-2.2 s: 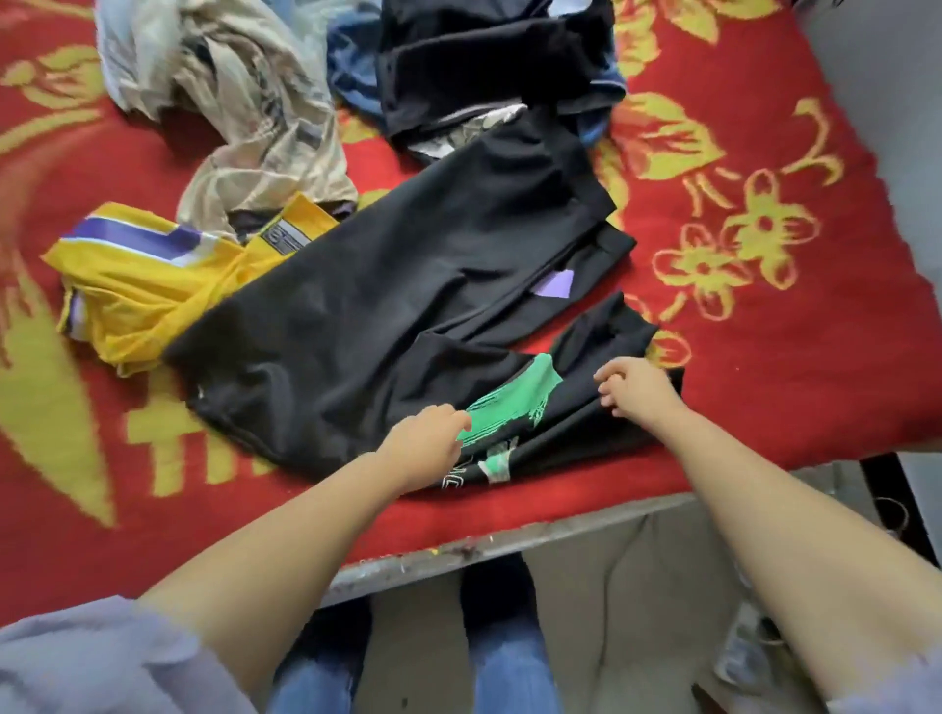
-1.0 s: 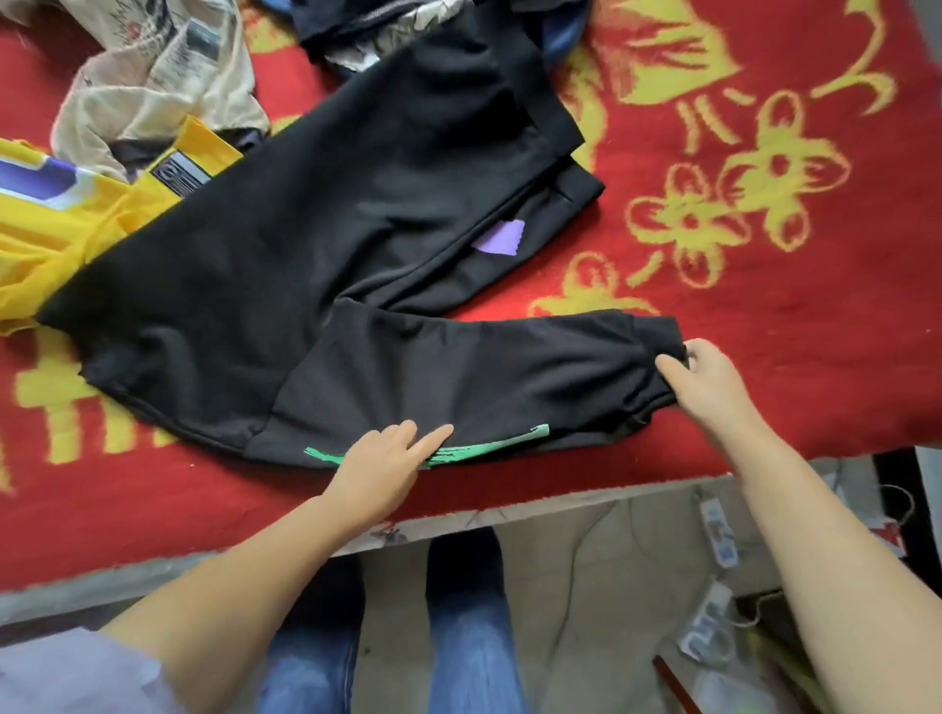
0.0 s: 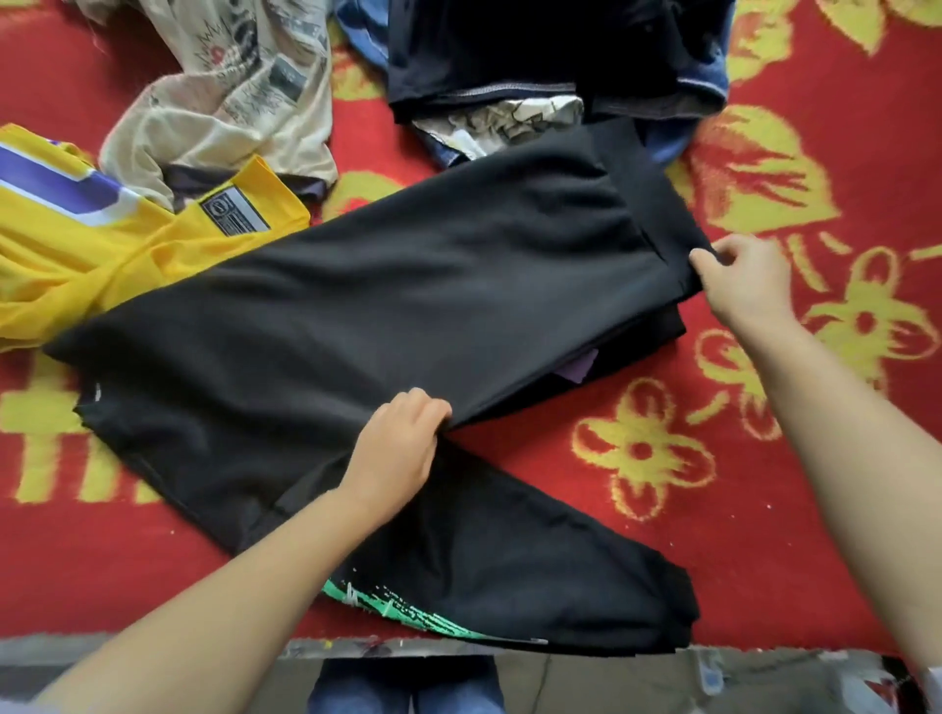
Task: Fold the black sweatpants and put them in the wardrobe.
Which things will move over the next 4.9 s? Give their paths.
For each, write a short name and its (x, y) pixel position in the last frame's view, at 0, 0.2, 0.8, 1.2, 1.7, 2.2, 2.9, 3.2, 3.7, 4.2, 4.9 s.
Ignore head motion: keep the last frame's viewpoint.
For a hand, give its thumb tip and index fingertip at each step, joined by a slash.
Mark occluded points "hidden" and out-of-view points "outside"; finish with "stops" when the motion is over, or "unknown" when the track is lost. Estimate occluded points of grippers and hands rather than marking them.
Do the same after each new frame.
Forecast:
black sweat garment with green print: (397, 361) (391, 371) (392, 377) (393, 384) (394, 401) (400, 370) (350, 360) (442, 352) (454, 345) (359, 480) (410, 425)
left hand: (415, 444)/(432, 426) (422, 460)/(442, 438) (314, 638)/(360, 545) (298, 552)/(351, 509) (274, 536)/(255, 555) (155, 416)/(130, 358) (93, 338)/(91, 350) (325, 293)/(334, 288) (268, 359)/(334, 335) (211, 492)/(203, 505) (348, 306)/(342, 314)
right hand: (697, 254)/(698, 274) (664, 314)/(669, 330) (632, 476)/(671, 457) (619, 609)/(623, 605) (632, 405)/(600, 404) (294, 577)/(272, 495) (283, 515)/(276, 478) (407, 468)/(405, 466) (335, 476)/(366, 401) (370, 631)/(333, 610) (523, 425)/(534, 440)

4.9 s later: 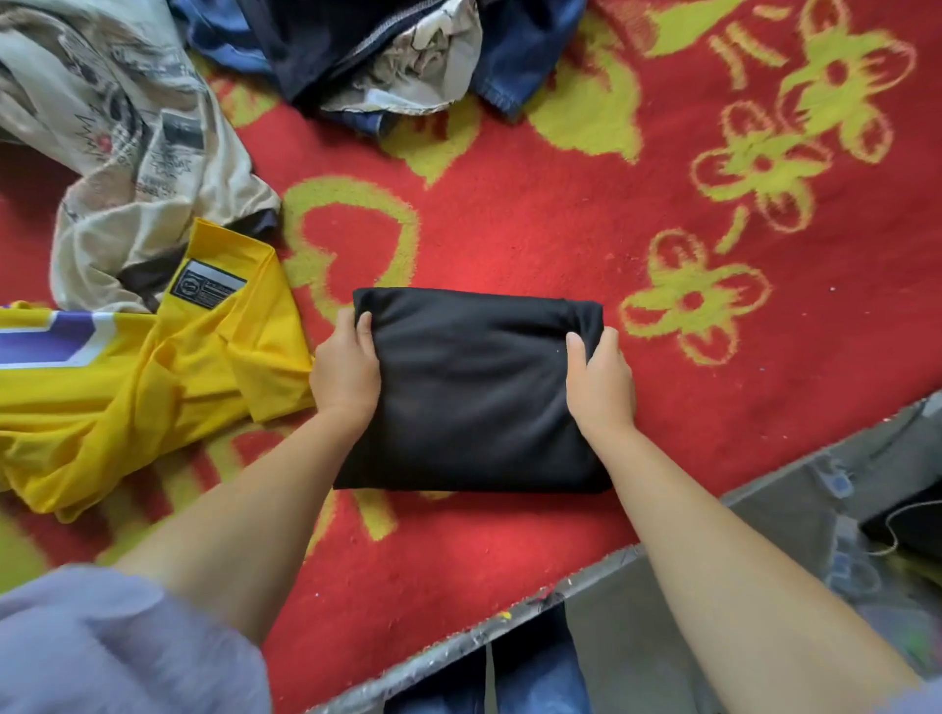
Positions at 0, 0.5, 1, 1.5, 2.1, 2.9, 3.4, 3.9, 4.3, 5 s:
black sweat garment with green print: (474, 390) (477, 384) (460, 358) outside outside outside outside outside outside outside
left hand: (360, 313)/(357, 325) (428, 502)/(458, 414) (389, 403)/(443, 328) outside unknown
right hand: (575, 335)/(591, 345) (512, 492)/(498, 398) (547, 393)/(483, 329) outside unknown

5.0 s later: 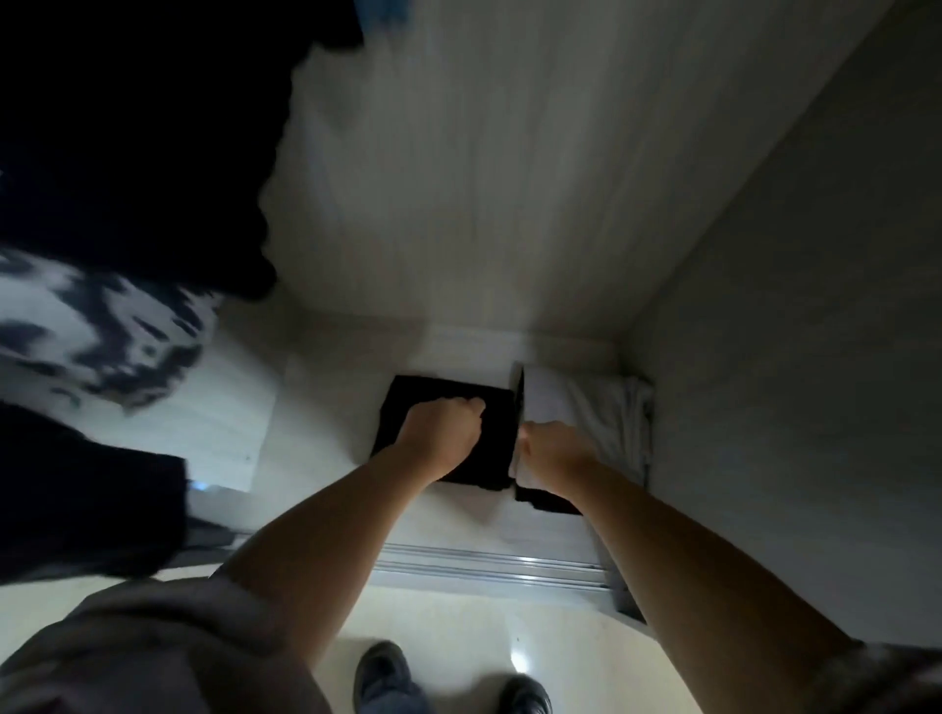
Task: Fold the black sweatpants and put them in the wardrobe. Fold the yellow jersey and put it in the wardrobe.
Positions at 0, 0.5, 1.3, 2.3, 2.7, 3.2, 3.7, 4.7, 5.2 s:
left hand: (474, 413)/(473, 406) (588, 181)/(555, 198) unknown
right hand: (527, 434)/(527, 433) (721, 256)/(713, 286) unknown

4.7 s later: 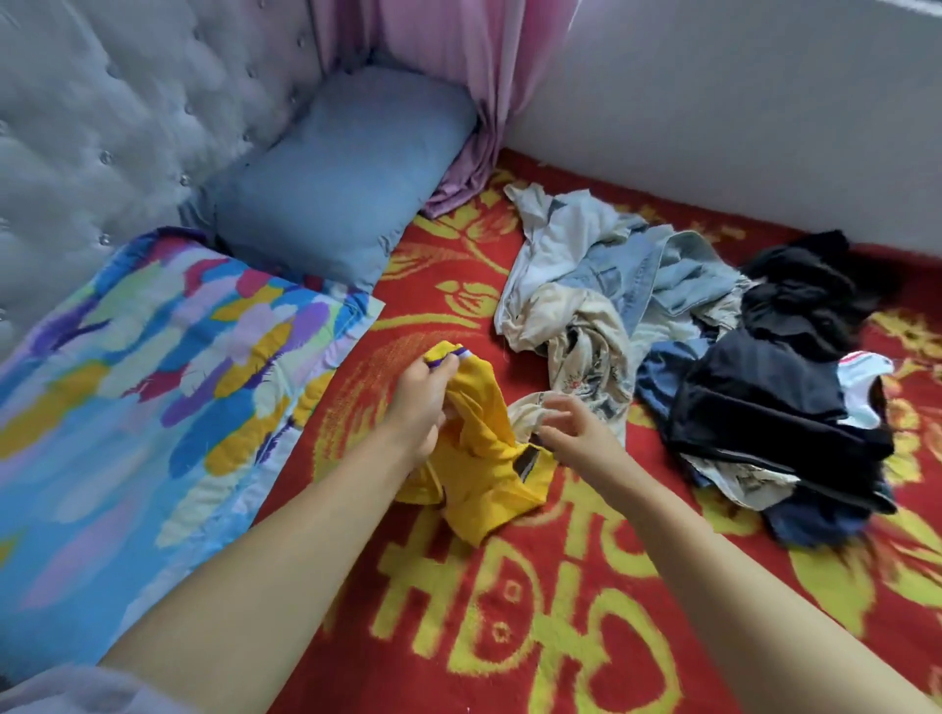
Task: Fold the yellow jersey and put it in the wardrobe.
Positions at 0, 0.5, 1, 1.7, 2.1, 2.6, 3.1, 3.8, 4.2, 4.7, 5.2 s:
yellow Lakers jersey: (471, 445) (725, 408) outside outside outside (898, 505) outside (839, 596) (703, 638) (741, 581) (735, 592)
left hand: (455, 355)/(469, 357) (835, 141)/(813, 112) outside outside unknown
right hand: (534, 430)/(536, 407) outside unknown

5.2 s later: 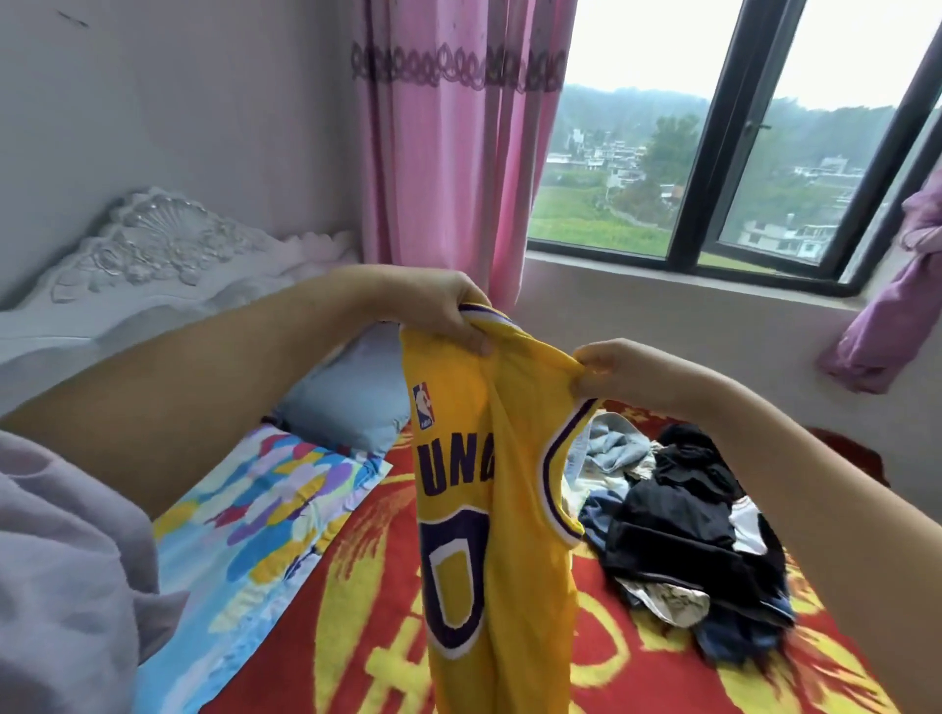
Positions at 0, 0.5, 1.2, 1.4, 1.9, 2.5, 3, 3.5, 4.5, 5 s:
yellow Lakers jersey: (497, 515) (387, 437) (373, 587) (371, 607) (374, 608) (379, 590) (380, 573) (389, 592) (397, 597) (408, 560)
left hand: (494, 347)/(491, 339) (369, 239)/(370, 256) outside outside (418, 621)/(409, 609) (418, 601)/(408, 598) (426, 598)/(422, 586) (447, 646)/(439, 628) outside (340, 588)/(345, 601)
right hand: (576, 392)/(576, 397) (477, 292)/(462, 292) outside (446, 693)/(432, 698) (424, 507)/(418, 505) (443, 480)/(442, 484) (426, 449)/(412, 453) (445, 471)/(449, 464) outside (439, 607)/(448, 596)

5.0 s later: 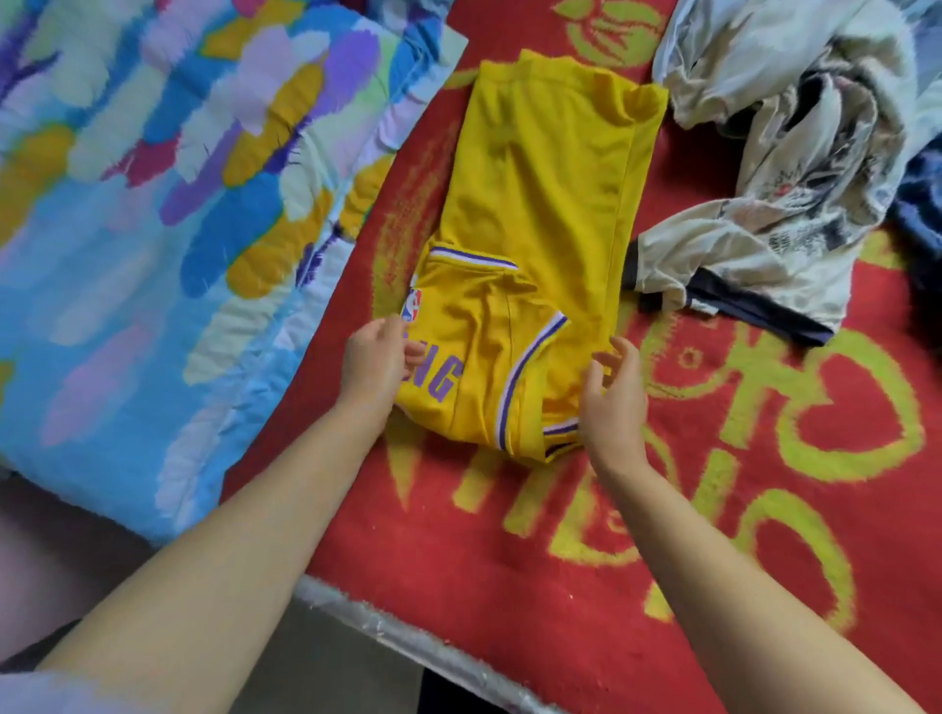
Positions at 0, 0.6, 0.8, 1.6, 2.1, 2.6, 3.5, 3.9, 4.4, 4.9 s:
yellow Lakers jersey: (530, 272) (529, 274) (524, 315) (521, 351) (523, 378) (528, 430) (521, 354) (439, 400) outside hidden
left hand: (400, 321)/(413, 335) (401, 413)/(415, 392) (406, 460)/(434, 430) (504, 457)/(495, 382) (402, 449)/(426, 415) (410, 402)/(425, 410) (456, 410)/(497, 359) (306, 486)/(380, 357) unknown
right hand: (594, 362)/(605, 339) (558, 437)/(516, 391) (557, 492)/(512, 454) (527, 487)/(516, 400) (619, 479)/(586, 413) (639, 387)/(637, 388) (569, 394)/(527, 351) (548, 399)/(442, 361) outside unknown

